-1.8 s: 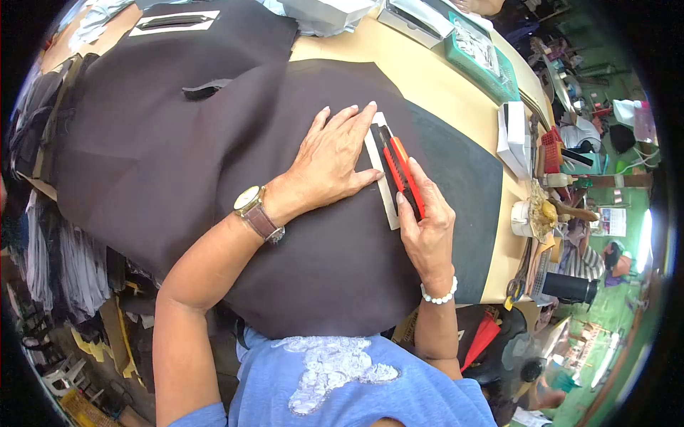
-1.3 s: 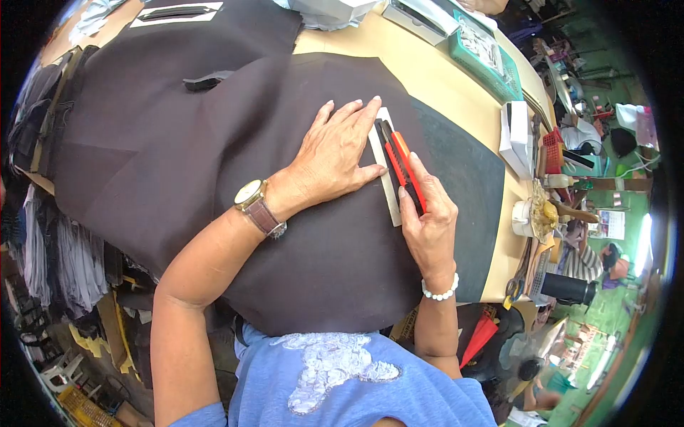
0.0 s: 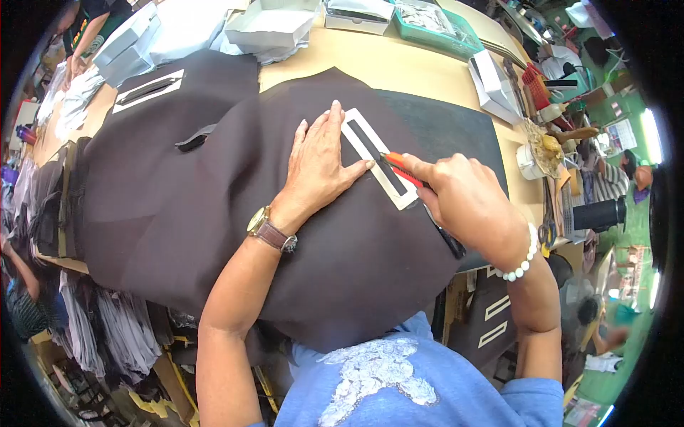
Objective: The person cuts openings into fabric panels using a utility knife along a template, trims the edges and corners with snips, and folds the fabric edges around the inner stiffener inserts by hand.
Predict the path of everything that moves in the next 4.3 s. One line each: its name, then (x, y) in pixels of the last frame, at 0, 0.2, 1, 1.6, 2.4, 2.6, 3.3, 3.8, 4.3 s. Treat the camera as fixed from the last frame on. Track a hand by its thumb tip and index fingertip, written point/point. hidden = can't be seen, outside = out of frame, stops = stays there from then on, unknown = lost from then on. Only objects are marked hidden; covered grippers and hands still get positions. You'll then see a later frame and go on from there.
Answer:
red utility knife: (404, 169) (421, 194) (471, 148) (474, 160) stops
black thread snips: (450, 241) (450, 241) (450, 241) (470, 204) (396, 237) (393, 238) (381, 238) (390, 242) (394, 246)
dark brown fabric panel with slotted stiffener: (326, 219) (327, 221) (330, 206) (338, 241) (342, 255) (340, 257) (343, 259) (348, 265) (351, 266)
left hand: (369, 163)/(334, 103) (368, 163)/(334, 103) (273, 99)/(268, 108) (310, 130)/(314, 140) (346, 200)/(345, 186) (343, 200)/(340, 183) (342, 203)/(343, 191) (356, 206)/(356, 202) (359, 216)/(357, 203)
right hand: (430, 187)/(407, 160) (457, 216)/(431, 188) (475, 165)/(487, 152) (462, 191)/(453, 179) (397, 218)/(391, 219) (395, 216)/(391, 219) (385, 222)/(388, 221) (392, 220)/(393, 222) (392, 224)/(397, 223)

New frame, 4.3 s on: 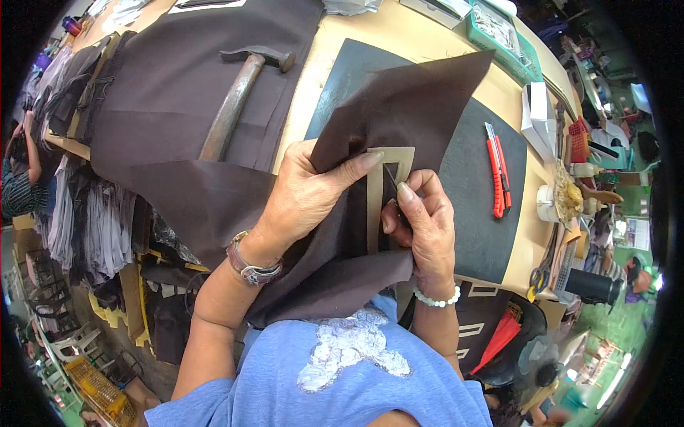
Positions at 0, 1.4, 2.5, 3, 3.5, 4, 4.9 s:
black thread snips: (398, 203) (386, 213) (390, 210) (391, 207) (421, 219) (436, 178) (393, 237)
dark brown fabric panel with slotted stiffener: (347, 211) (364, 182) (367, 175) (366, 173) (377, 200) (380, 211) (341, 249)
left hand: (373, 163)/(375, 151) (375, 166)/(378, 168) (379, 160)/(385, 164) (377, 155)/(381, 155) (400, 167)/(403, 164) (404, 174)/(414, 169) (320, 185)/(329, 163)
right hand: (402, 185)/(407, 189) (404, 203)/(405, 203) (404, 200)/(406, 199) (406, 197)/(402, 198) (421, 211)/(421, 177) (414, 171)/(425, 163) (413, 229)/(419, 208)

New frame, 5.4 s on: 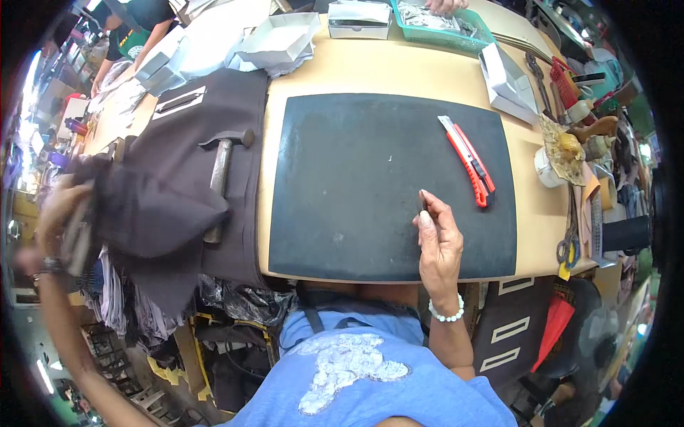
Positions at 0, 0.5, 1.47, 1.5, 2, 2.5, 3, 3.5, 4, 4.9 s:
black thread snips: (423, 211) (382, 241) (378, 231) (377, 232) (370, 249) (371, 242) (439, 209) hidden hidden (435, 220)
dark brown fabric panel with slotted stiffener: (150, 219) (273, 194) (262, 206) (262, 207) (263, 216) (257, 216) (267, 209) stops
left hand: (84, 188)/(86, 177) (357, 192)/(364, 185) (346, 198)/(357, 198) (345, 199)/(357, 198) (345, 205)/(353, 197) (343, 208)/(352, 214) (352, 193)/(359, 186) (353, 196)/(362, 185) (359, 201)/(368, 190) (313, 231)/(332, 206)
right hand: (425, 214)/(423, 194) (389, 232)/(382, 218) (381, 218)/(388, 213) (380, 218)/(388, 213) (381, 235)/(378, 233) (378, 229)/(386, 226) (434, 213)/(445, 199) (382, 206)/(372, 191) (371, 177)/(372, 170) (383, 248)/(392, 222)

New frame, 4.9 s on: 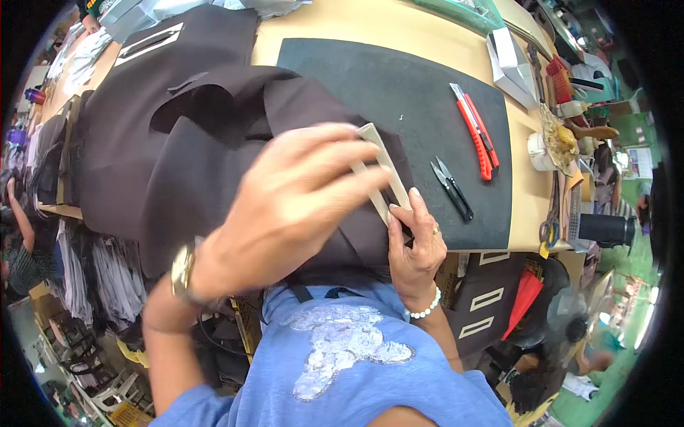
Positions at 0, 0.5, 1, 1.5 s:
dark brown fabric panel with slotted stiffener: (262, 165) (279, 191) (285, 187) (284, 187)
left hand: (339, 195)/(374, 165) (357, 184)/(361, 173) (354, 175)/(358, 168) (351, 175)/(353, 166)
right hand: (394, 215)/(412, 188) (393, 213)/(402, 191) (406, 231)/(420, 208) (374, 179)/(397, 134)

